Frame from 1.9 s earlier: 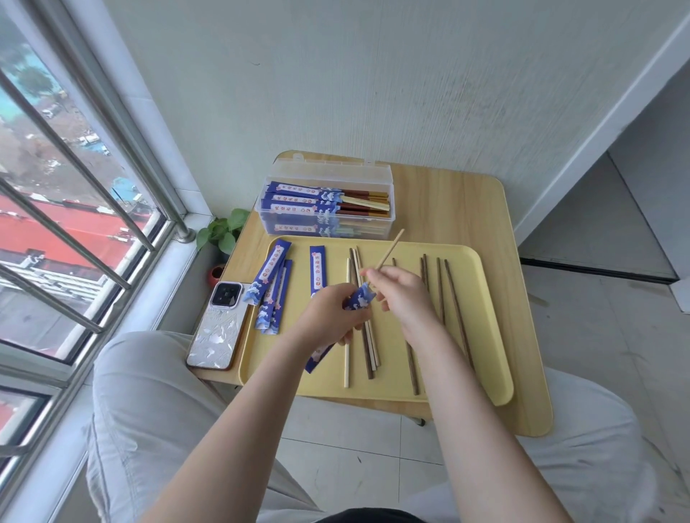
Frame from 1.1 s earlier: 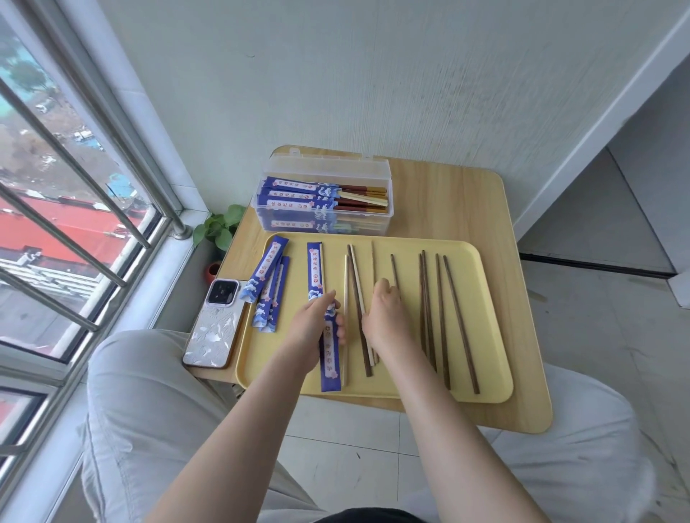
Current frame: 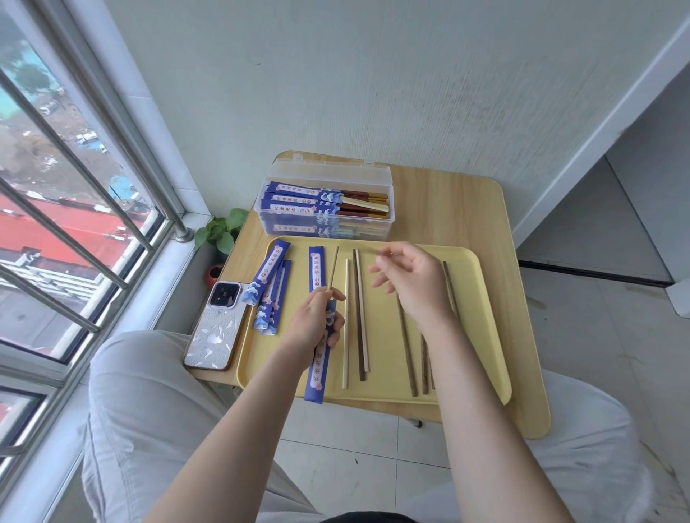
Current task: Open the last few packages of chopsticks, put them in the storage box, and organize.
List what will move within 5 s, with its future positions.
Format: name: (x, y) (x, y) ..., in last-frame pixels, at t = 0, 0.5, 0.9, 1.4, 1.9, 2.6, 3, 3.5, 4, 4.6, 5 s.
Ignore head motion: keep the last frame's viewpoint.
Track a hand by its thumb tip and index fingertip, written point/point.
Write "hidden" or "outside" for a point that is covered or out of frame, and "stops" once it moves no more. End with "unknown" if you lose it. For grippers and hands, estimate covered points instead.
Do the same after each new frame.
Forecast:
blue paper chopstick sleeve: (321, 354) (324, 361) (324, 357) (325, 356) (321, 332) (304, 192) stops
blue paper chopstick sleeve: (317, 271) (317, 271) (317, 271) (317, 271) (317, 271) (317, 271) (317, 271) (320, 290) (313, 276) (354, 277) (316, 324)
tan wooden chopstick: (330, 295) (350, 305) (352, 302) (355, 302) (354, 289) (347, 199) (343, 197) (345, 197) (345, 197) hidden hidden
tan wooden chopstick: (392, 271) (411, 243) (405, 254) (366, 296) (357, 289) (347, 201) (343, 200) (345, 200) (345, 200) hidden hidden
left hand: (331, 294)/(344, 304) (350, 307)/(358, 327) (352, 301)/(358, 323) (357, 303)/(359, 321) (354, 285)/(358, 305) (328, 222)/(313, 188) (319, 233)/(306, 197) (319, 262)/(312, 252) (319, 284)/(302, 269) (357, 278)/(363, 284) (339, 307)/(331, 315)
right hand: (381, 259)/(376, 254) (406, 250)/(393, 259) (402, 257)/(390, 268) (397, 258)/(411, 242) (397, 252)/(392, 250) (395, 201)/(395, 199) (380, 210)/(371, 206) (357, 263)/(359, 264) (328, 285)/(335, 286) (374, 250)/(375, 280) (358, 309)/(368, 309)

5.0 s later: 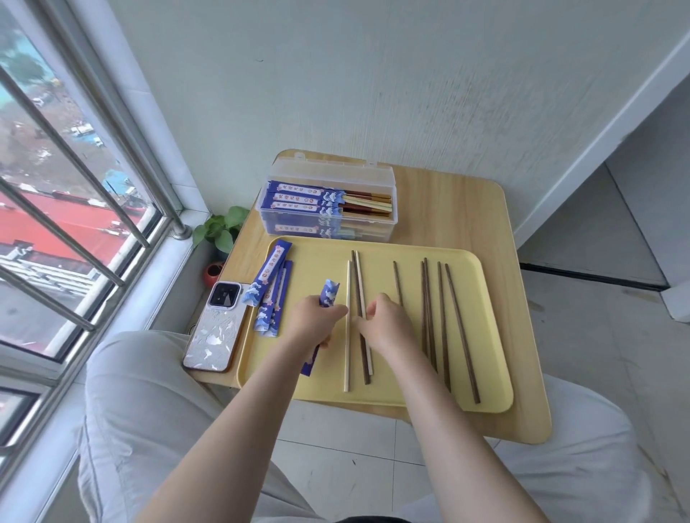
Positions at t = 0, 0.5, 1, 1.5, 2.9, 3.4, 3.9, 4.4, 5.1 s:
blue paper chopstick sleeve: (319, 327) (318, 332) (318, 332) (336, 311) (315, 341) (328, 348) (328, 328) (312, 247) (303, 197)
dark brown chopstick: (360, 317) (360, 316) (368, 282) (430, 242) (326, 286) (356, 303) (358, 281) (359, 234) (347, 203)
dark brown chopstick: (400, 299) (400, 299) (400, 299) (400, 299) (411, 239) (417, 245) (366, 270) (360, 238) (347, 205)
left hand: (341, 309)/(333, 317) (342, 313)/(331, 319) (346, 307)/(337, 319) (349, 318)/(332, 327) (324, 288)/(333, 297) (354, 291)/(359, 312) (351, 276)/(356, 291) (358, 222)/(349, 232) (325, 214)/(306, 188)
right hand: (360, 311)/(370, 311) (359, 316)/(368, 324) (379, 282)/(364, 276) (438, 228)/(421, 240) (398, 248)/(388, 252) (407, 246)/(395, 261) (390, 234)/(418, 221) (416, 215)/(406, 210) (403, 202)/(397, 199)

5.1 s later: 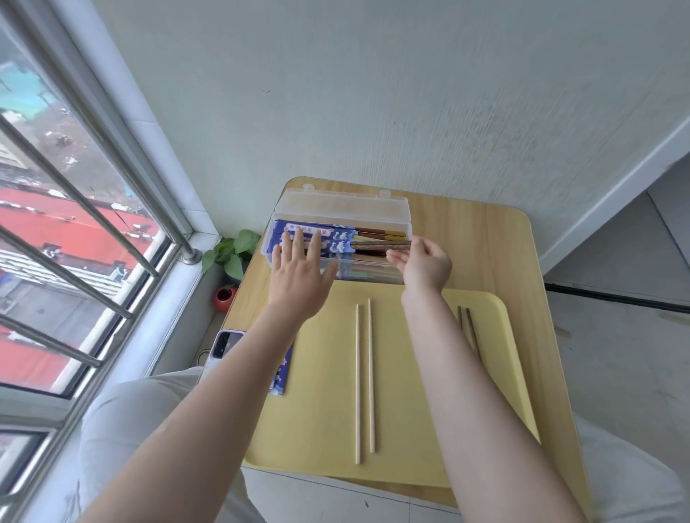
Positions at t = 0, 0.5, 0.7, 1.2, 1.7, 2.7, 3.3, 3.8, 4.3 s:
left hand: (334, 259)/(314, 228) (335, 264)/(320, 231) (335, 263)/(320, 232) (332, 269)/(321, 234) (311, 262)/(289, 237) (311, 278)/(287, 237) (304, 281)/(289, 236) (300, 286)/(290, 246) (299, 348)/(298, 319)
right hand: (420, 244)/(412, 240) (420, 250)/(409, 240) (410, 257)/(403, 253) (423, 263)/(419, 249) (407, 259)/(405, 253) (409, 297)/(415, 268) (405, 285)/(413, 253) (407, 288)/(420, 255) (362, 350)/(375, 336)

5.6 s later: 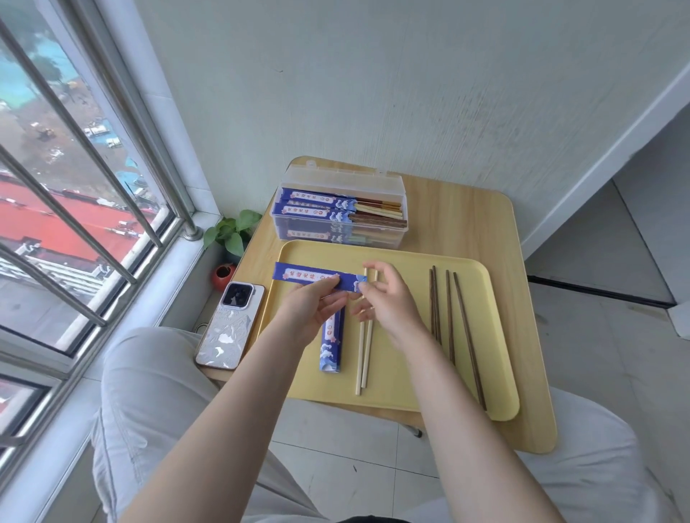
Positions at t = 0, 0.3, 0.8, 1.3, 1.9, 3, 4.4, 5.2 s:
blue paper chopstick sleeve: (319, 278) (327, 273) (330, 313) (327, 309) (341, 301) (332, 342) (316, 345) (335, 318)
pale bamboo chopstick: (370, 330) (370, 330) (370, 330) (374, 330) (371, 307) (435, 264) (328, 305) (341, 273)
pale bamboo chopstick: (361, 333) (361, 333) (361, 333) (361, 333) (361, 333) (361, 333) (364, 331) (357, 295)
left hand: (340, 281)/(341, 282) (334, 266)/(338, 281) (341, 304)/(335, 310) (336, 307)/(327, 313) (361, 288)/(367, 286) (364, 296)/(348, 346) (331, 309)/(330, 312) (343, 280)/(353, 285)
right hand: (360, 286)/(360, 269) (365, 277)/(360, 275) (380, 286)/(377, 295) (368, 317)/(384, 310) (369, 303)/(363, 310) (447, 255)/(430, 260) (359, 323)/(364, 295) (362, 309)/(367, 296)

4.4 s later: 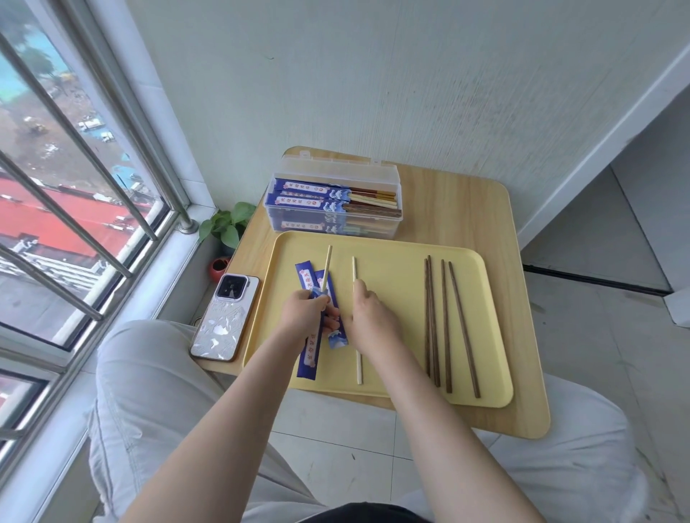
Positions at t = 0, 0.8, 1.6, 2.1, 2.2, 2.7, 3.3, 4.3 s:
blue paper chopstick sleeve: (312, 335) (329, 308) (312, 333) (326, 332) (327, 331) (327, 321) (328, 268) (309, 200)
pale bamboo chopstick: (322, 295) (333, 263) (343, 298) (363, 303) (363, 303) (357, 277) (351, 245) (352, 195)
pale bamboo chopstick: (357, 320) (348, 284) (422, 271) (424, 262) (424, 261) (364, 278) (355, 245) (352, 197)
left hand: (325, 300)/(324, 303) (337, 270)/(347, 275) (334, 304)/(342, 312) (351, 308)/(357, 323) (354, 307)/(358, 322) (350, 286)/(353, 280) (342, 242)/(349, 247) (334, 222)/(321, 187)
right hand: (353, 313)/(358, 286) (356, 298)/(361, 286) (439, 260)/(425, 266) (440, 249)/(422, 255) (438, 248)/(420, 254) (352, 276)/(356, 280) (403, 217)/(395, 209) (389, 209)/(375, 201)

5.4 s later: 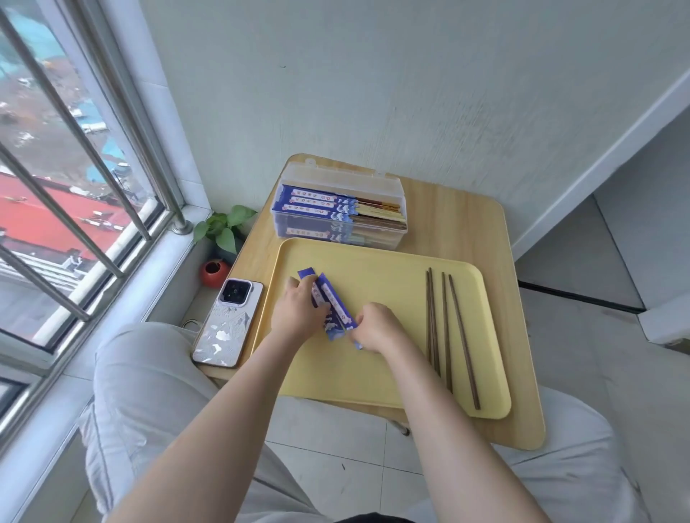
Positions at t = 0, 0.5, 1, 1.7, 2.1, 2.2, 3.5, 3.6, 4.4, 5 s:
blue paper chopstick sleeve: (337, 305) (354, 288) (378, 317) (376, 328) (355, 327) (356, 315) (327, 332) (326, 328) (326, 319) (325, 294)
dark brown chopstick: (434, 327) (434, 327) (453, 333) (453, 328) (491, 271) (500, 268) (370, 285) (369, 286) (410, 296) (407, 269)
dark brown chopstick: (429, 327) (429, 327) (442, 337) (389, 334) (389, 334) (389, 334) (401, 310) (416, 290) (427, 271) (393, 259)
left hand: (326, 301)/(315, 277) (369, 297)/(356, 283) (395, 301)/(388, 312) (388, 312)/(387, 320) (390, 304)/(366, 318) (387, 310)/(357, 319) (339, 288)/(339, 294) (341, 290)/(337, 297) (360, 300)/(350, 309) (363, 278)/(354, 284)
right hand: (352, 334)/(358, 339) (367, 287)/(367, 293) (430, 318)/(437, 316) (412, 305)/(410, 292) (429, 273)/(424, 275) (445, 265)/(434, 271) (403, 311)/(387, 308) (409, 302)/(404, 292) (412, 273)/(398, 274) (433, 233)/(421, 223)

